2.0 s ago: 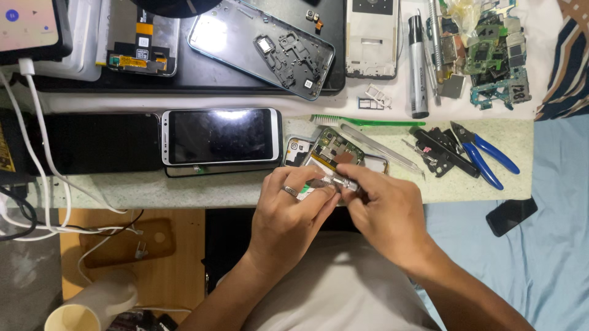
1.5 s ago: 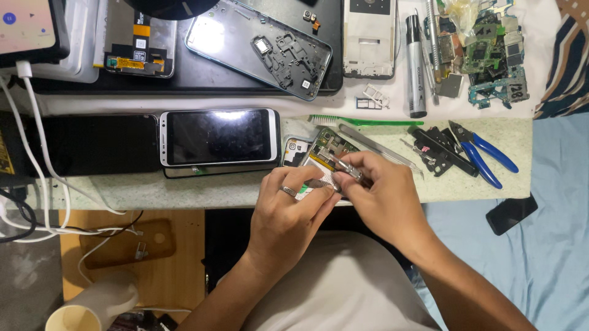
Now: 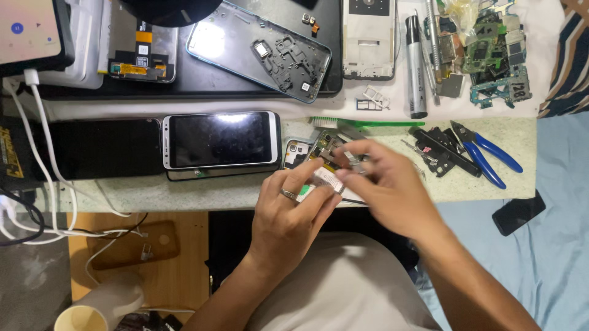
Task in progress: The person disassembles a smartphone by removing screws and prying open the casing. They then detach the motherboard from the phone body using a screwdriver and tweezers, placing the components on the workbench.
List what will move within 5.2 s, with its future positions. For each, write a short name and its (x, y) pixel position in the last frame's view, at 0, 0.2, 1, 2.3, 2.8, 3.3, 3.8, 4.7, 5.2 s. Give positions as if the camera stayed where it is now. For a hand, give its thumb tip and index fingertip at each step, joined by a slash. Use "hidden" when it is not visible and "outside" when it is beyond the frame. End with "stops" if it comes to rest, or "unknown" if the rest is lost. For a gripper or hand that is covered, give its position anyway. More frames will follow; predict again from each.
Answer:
silver screwdriver with red cap: (356, 164) (398, 153) (396, 152) (403, 141) stops
gray metal tweezers: (373, 143) (373, 143) (373, 143) (378, 141) (434, 145) (434, 181) (425, 184) (419, 203) (418, 164)
left hand: (335, 200)/(329, 186) (335, 199)/(333, 166) (336, 197)/(332, 152) (337, 200)/(350, 161) (334, 193)/(343, 173) (337, 200)/(342, 178) stops
right hand: (342, 175)/(339, 159) (392, 164)/(395, 160) (392, 162)/(397, 145) (389, 156)/(395, 148) (419, 160)/(433, 139) (397, 181)/(403, 172) (387, 182)/(390, 178) (384, 191)/(394, 190) (384, 162)/(393, 165)

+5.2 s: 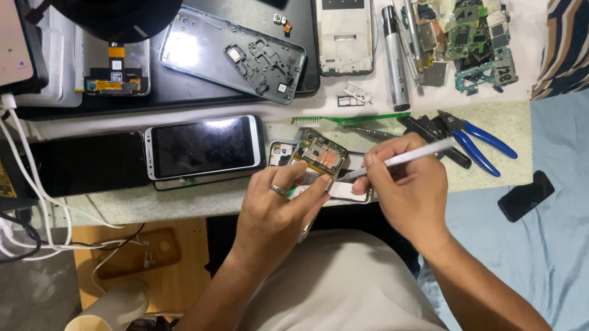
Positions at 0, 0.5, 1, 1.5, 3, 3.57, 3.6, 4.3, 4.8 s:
gray metal tweezers: (398, 160) (387, 211) (410, 199) (383, 145) (340, 200) (312, 214) (313, 213) (315, 227) (316, 225)
left hand: (324, 200)/(325, 179) (324, 201)/(325, 178) (323, 203)/(324, 179) (329, 216)/(323, 181) (303, 246)/(292, 191) (284, 236)/(281, 193) (281, 231)/(281, 191) (301, 154)/(324, 127) (294, 153)/(306, 137)
right hand: (371, 159)/(380, 162) (363, 194)/(377, 192) (383, 187)/(394, 183) (358, 148)/(362, 137) (313, 186)/(323, 176) (300, 204)/(306, 199) (300, 203)/(306, 199) (305, 199)/(310, 199) (309, 211)/(307, 192)

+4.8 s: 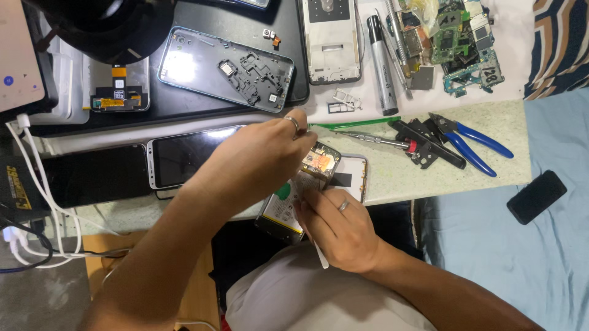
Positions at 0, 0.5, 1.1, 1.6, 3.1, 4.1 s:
silver screwdriver with red cap: (379, 140) (379, 140) (379, 140) (379, 140) (387, 154) (345, 166)
gray metal tweezers: (311, 232) (313, 233) (318, 231) (362, 251) (335, 143) (335, 143)
phone motherboard with copper shield: (319, 160) (316, 159) (316, 157) (315, 154) (301, 150) (304, 151)
left hand: (288, 161)/(299, 145) (291, 174)/(295, 146) (288, 164)/(293, 147) (293, 164)/(289, 153) (272, 158)/(275, 157) (275, 160)/(277, 158)
right hand: (305, 218)/(301, 199) (303, 219)/(301, 199) (307, 216)/(305, 200) (340, 239)/(350, 229) (395, 162)/(396, 147) (355, 174)/(361, 165)

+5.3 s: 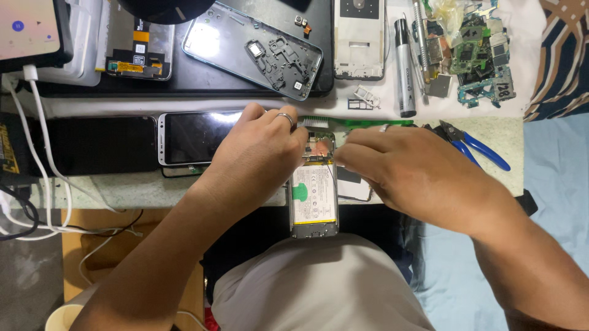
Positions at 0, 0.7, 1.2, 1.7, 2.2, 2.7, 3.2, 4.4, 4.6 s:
silver screwdriver with red cap: hidden (343, 155) (345, 155) (348, 155) (350, 155) (380, 152) (383, 100) (363, 142) (369, 142)
left hand: (289, 152)/(292, 151) (292, 153)/(291, 150) (294, 154)/(293, 151) (298, 158)/(295, 143) (301, 163)/(297, 136) (301, 160)/(301, 135) (300, 160)/(297, 139) (301, 120)/(304, 107) (297, 99)/(293, 105)
right hand: (364, 173)/(340, 156) (348, 166)/(339, 143) (360, 164)/(322, 144) (365, 172)/(335, 150) (357, 168)/(351, 147) (386, 159)/(391, 148) (391, 109)/(398, 93) (366, 146)/(372, 136) (370, 147)/(376, 137)

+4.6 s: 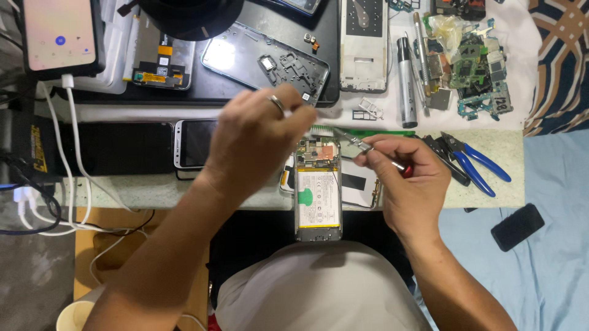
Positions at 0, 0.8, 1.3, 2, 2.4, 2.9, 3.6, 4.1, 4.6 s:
silver screwdriver with red cap: (373, 151) (394, 151) (392, 161) stops
phone motherboard with copper shield: (318, 152) (318, 152) (314, 149) (350, 124) (342, 137) (327, 156) (325, 159) (322, 165) (316, 165)
left hand: (306, 110)/(303, 115) (312, 203)/(306, 186) (331, 242)/(330, 204) (335, 247)/(330, 200) (320, 195)/(311, 176) (308, 172)/(303, 147) (311, 178)/(306, 164) (315, 181)/(317, 171) (307, 176)/(310, 171)
right hand: (374, 155)/(380, 147) (395, 163)/(396, 156) (334, 154)/(334, 133) (373, 133)/(375, 126) (366, 144)/(367, 137) (358, 162)/(359, 156) (352, 159)/(355, 145) (347, 156)/(350, 142) (349, 159)/(345, 149)

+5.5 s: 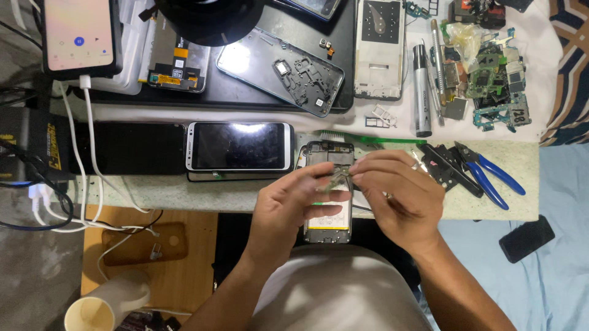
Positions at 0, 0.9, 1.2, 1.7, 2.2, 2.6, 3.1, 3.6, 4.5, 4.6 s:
phone motherboard with copper shield: (334, 178) (328, 177) (324, 172) (327, 173) (326, 172) (325, 172) (321, 170) (320, 172) (318, 185) (318, 185)
left hand: (306, 184)/(327, 165) (323, 189)/(320, 164) (326, 191)/(321, 167) (335, 189)/(335, 165) (337, 188)/(336, 161) (335, 187)/(334, 162) (330, 185)/(329, 157) (330, 188)/(331, 162) (319, 195)/(319, 170) (319, 194)/(318, 170)
right hand: (363, 180)/(359, 175) (345, 183)/(351, 170) (340, 180)/(343, 169) (342, 175)/(343, 164) (339, 177)/(343, 168) (339, 175)/(345, 162) (331, 172)/(338, 163) (334, 173)/(328, 154) (354, 47)/(350, 42) (340, 36)/(340, 37)

